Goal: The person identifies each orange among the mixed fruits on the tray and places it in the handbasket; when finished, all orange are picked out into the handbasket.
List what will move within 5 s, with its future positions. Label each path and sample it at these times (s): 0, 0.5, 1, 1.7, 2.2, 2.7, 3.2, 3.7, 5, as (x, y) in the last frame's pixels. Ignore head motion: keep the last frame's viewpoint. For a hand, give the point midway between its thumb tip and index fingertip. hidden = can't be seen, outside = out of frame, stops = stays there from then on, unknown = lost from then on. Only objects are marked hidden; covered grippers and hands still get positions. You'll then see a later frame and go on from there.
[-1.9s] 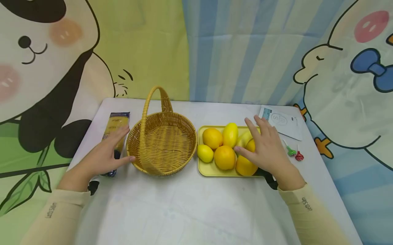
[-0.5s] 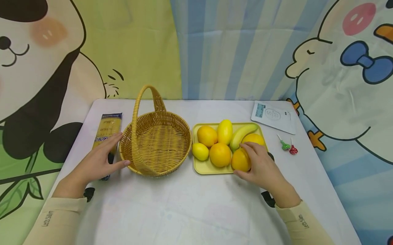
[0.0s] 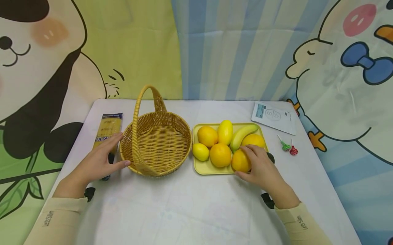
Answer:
orange: (242, 161) (242, 161) (242, 161) (244, 155) (243, 146) (234, 139) (223, 134) (209, 129) (174, 124)
right hand: (238, 161) (238, 161) (238, 161) (242, 155) (241, 145) (232, 138) (221, 134) (207, 129) (172, 124)

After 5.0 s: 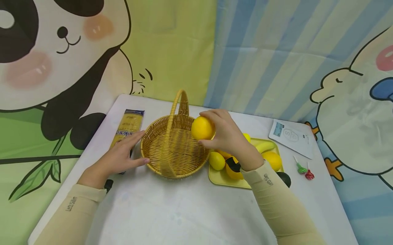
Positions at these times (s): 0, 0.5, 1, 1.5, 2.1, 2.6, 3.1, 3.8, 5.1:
orange: (203, 129) (189, 129) (176, 130) (168, 132) (163, 137) (162, 140) (161, 142) stops
right hand: (198, 128) (183, 128) (173, 129) (165, 131) (159, 136) (155, 140) (155, 143) (155, 144) (188, 122)

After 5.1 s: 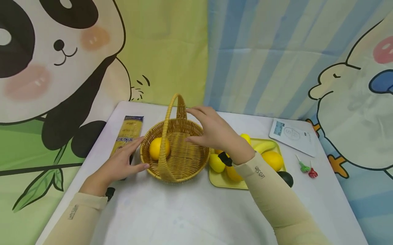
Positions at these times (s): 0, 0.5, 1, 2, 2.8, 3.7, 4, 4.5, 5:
right hand: (184, 125) (205, 121) (223, 125) (232, 148) (231, 163) (232, 167) (232, 168) stops

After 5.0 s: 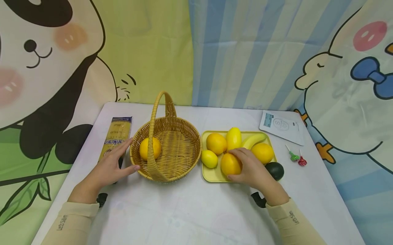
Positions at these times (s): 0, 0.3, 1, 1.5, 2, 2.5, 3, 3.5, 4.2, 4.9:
orange: (232, 165) (234, 162) (234, 157) (233, 153) (229, 149) (224, 145) (218, 140) (214, 137) (204, 133) (193, 130)
right hand: (227, 164) (229, 162) (230, 157) (228, 153) (224, 149) (220, 144) (214, 139) (209, 137) (199, 133) (189, 130)

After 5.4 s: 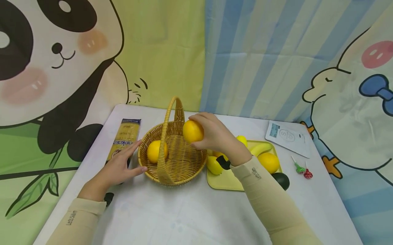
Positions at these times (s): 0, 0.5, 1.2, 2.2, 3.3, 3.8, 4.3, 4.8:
orange: (193, 131) (185, 130) (176, 133) (171, 136) stops
right hand: (188, 131) (180, 130) (173, 132) (167, 136) (167, 136) (169, 134) (178, 127) (194, 124)

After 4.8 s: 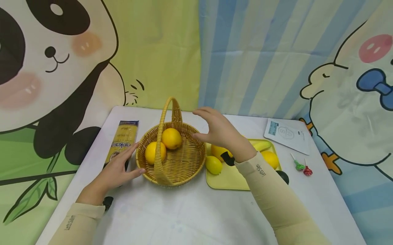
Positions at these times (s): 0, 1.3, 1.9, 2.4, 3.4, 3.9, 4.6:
right hand: (191, 124) (216, 135) (216, 143) (215, 147) stops

